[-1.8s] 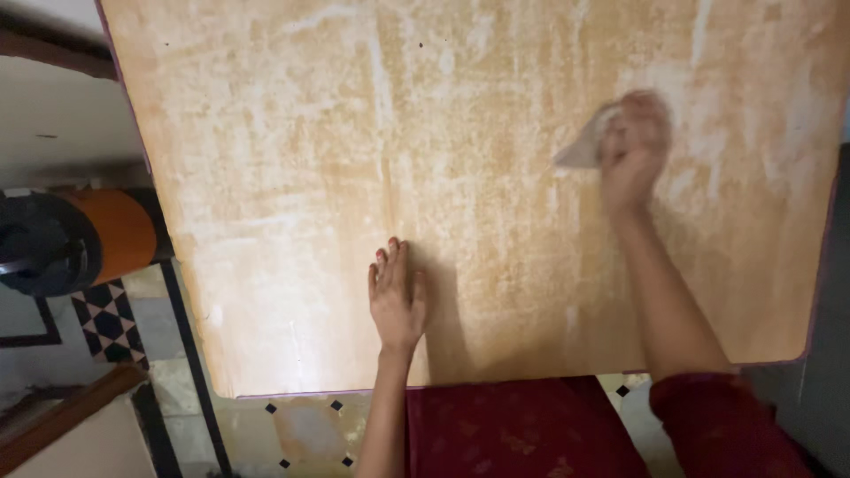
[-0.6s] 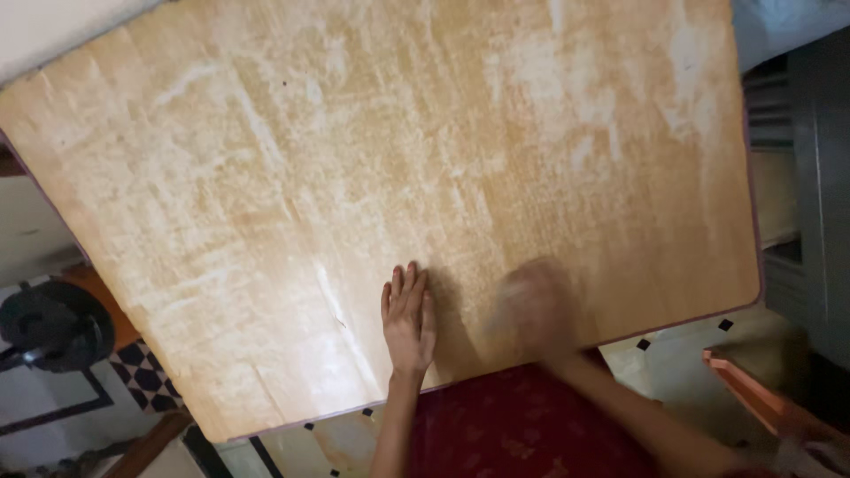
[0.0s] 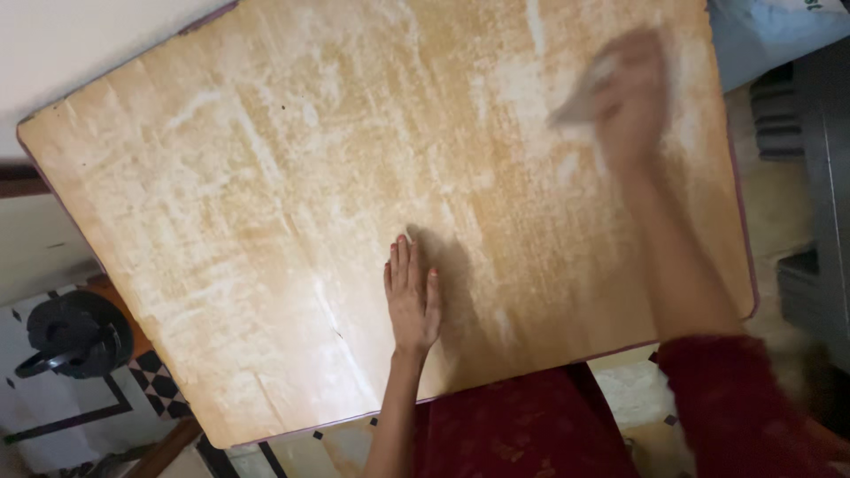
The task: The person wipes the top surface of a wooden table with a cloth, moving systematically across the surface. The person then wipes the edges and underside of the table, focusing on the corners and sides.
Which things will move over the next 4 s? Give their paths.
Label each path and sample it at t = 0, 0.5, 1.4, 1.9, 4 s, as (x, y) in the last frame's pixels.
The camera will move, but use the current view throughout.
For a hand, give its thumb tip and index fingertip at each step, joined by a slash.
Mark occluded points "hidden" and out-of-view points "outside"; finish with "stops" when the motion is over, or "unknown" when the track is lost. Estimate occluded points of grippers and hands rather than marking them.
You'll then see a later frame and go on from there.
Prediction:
crumpled off-white cloth: (598, 90) hidden hidden outside (186, 241)
left hand: (431, 272)/(411, 240) (423, 245)/(402, 214) (423, 135)/(404, 104) (433, 104)/(415, 70) (191, 293)/(186, 269)
right hand: (616, 78)/(609, 57) (408, 261)/(392, 230) (432, 128)/(423, 101) outside (205, 235)/(192, 225)

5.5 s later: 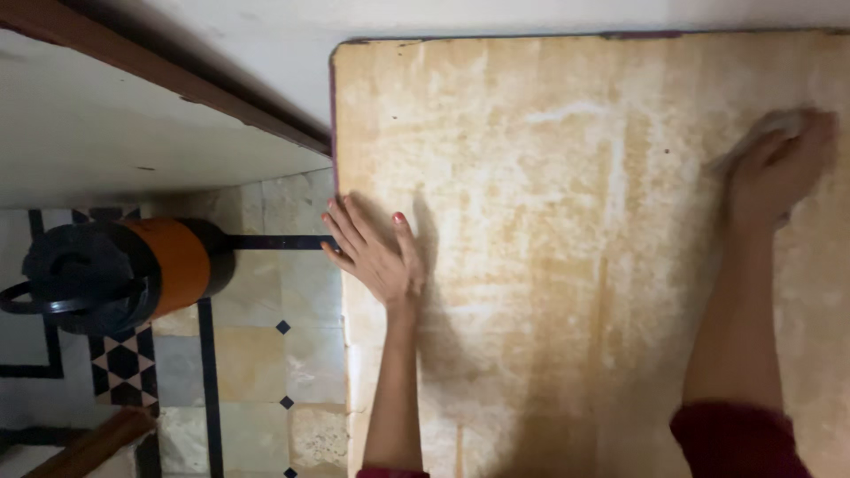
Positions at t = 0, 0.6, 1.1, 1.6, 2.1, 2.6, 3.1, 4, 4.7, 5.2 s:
crumpled off-white cloth: (764, 137) (410, 103) (404, 152) (547, 124) (493, 147) (829, 196) (439, 167) outside outside outside
left hand: (398, 214)/(343, 196) (403, 211)/(342, 192) (403, 206)/(341, 188) (407, 204)/(348, 185) (415, 207)/(352, 186) (417, 208)/(356, 186) (395, 217)/(340, 194) outside unknown
right hand: (812, 124)/(799, 113) (365, 95)/(357, 69) (369, 144)/(341, 126) (532, 112)/(526, 90) (477, 127)/(468, 103) (802, 166)/(825, 138) (413, 167)/(401, 148) (647, 471)/(631, 451) outside outside

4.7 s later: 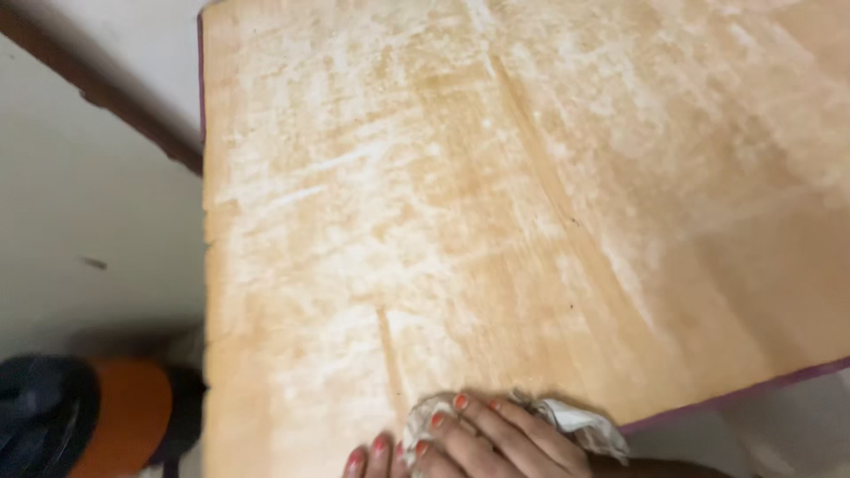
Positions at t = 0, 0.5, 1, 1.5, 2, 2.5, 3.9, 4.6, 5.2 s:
crumpled off-white cloth: (511, 422) outside outside outside outside outside outside outside outside
right hand: (437, 467)/(430, 441) outside outside outside outside outside outside outside outside

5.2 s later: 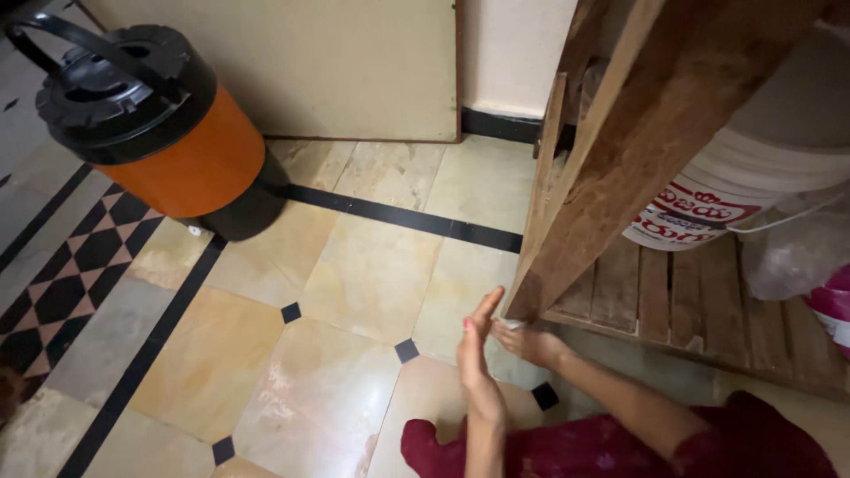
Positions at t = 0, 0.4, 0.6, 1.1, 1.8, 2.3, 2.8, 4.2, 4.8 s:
crumpled off-white cloth: (510, 324) (540, 320) (578, 282) (542, 122) hidden hidden hidden hidden outside
left hand: (463, 321)/(497, 289) (503, 310)/(524, 269) (505, 306)/(517, 253) (571, 309)/(534, 234) outside unknown
right hand: (518, 343)/(493, 332) (530, 344)/(514, 324) (544, 313)/(526, 289) (542, 165)/(516, 132) unknown

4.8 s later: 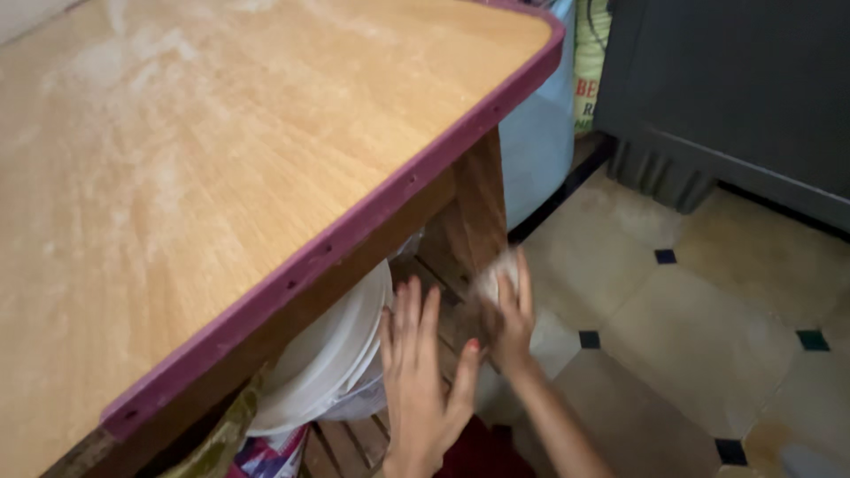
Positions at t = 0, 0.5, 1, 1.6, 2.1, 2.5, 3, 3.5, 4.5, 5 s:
crumpled off-white cloth: (497, 279) (461, 174) (489, 331) (496, 288) (483, 286) (483, 253) (492, 320) (462, 180) (479, 342) (493, 335)
left hand: (466, 342)/(436, 292) (461, 315)/(433, 264) (490, 323)/(457, 266) (462, 337)/(434, 286) (446, 345)/(424, 296) (442, 346)/(419, 298) (455, 349)/(432, 304) (460, 344)/(435, 279) (492, 354)/(445, 296) (499, 383)/(462, 314)
right hand: (484, 290)/(498, 263) (453, 213)/(464, 176) (488, 333)/(494, 317) (485, 309)/(503, 280) (469, 307)/(461, 293) (459, 280)/(459, 274) (481, 327)/(509, 299) (451, 185)/(490, 132) (474, 347)/(491, 321) (466, 352)/(484, 329)

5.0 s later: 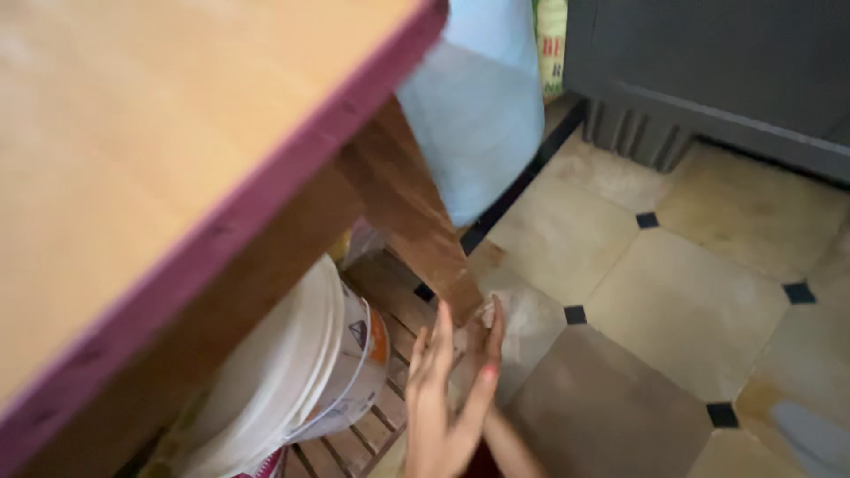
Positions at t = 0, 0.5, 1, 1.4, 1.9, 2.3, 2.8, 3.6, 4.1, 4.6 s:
crumpled off-white cloth: (485, 316) (373, 197) hidden outside outside outside outside outside outside (350, 363)
left hand: (490, 379)/(442, 307) (97, 422)/outside outside unknown
right hand: (458, 337)/(475, 311) (355, 232)/(358, 166) unknown

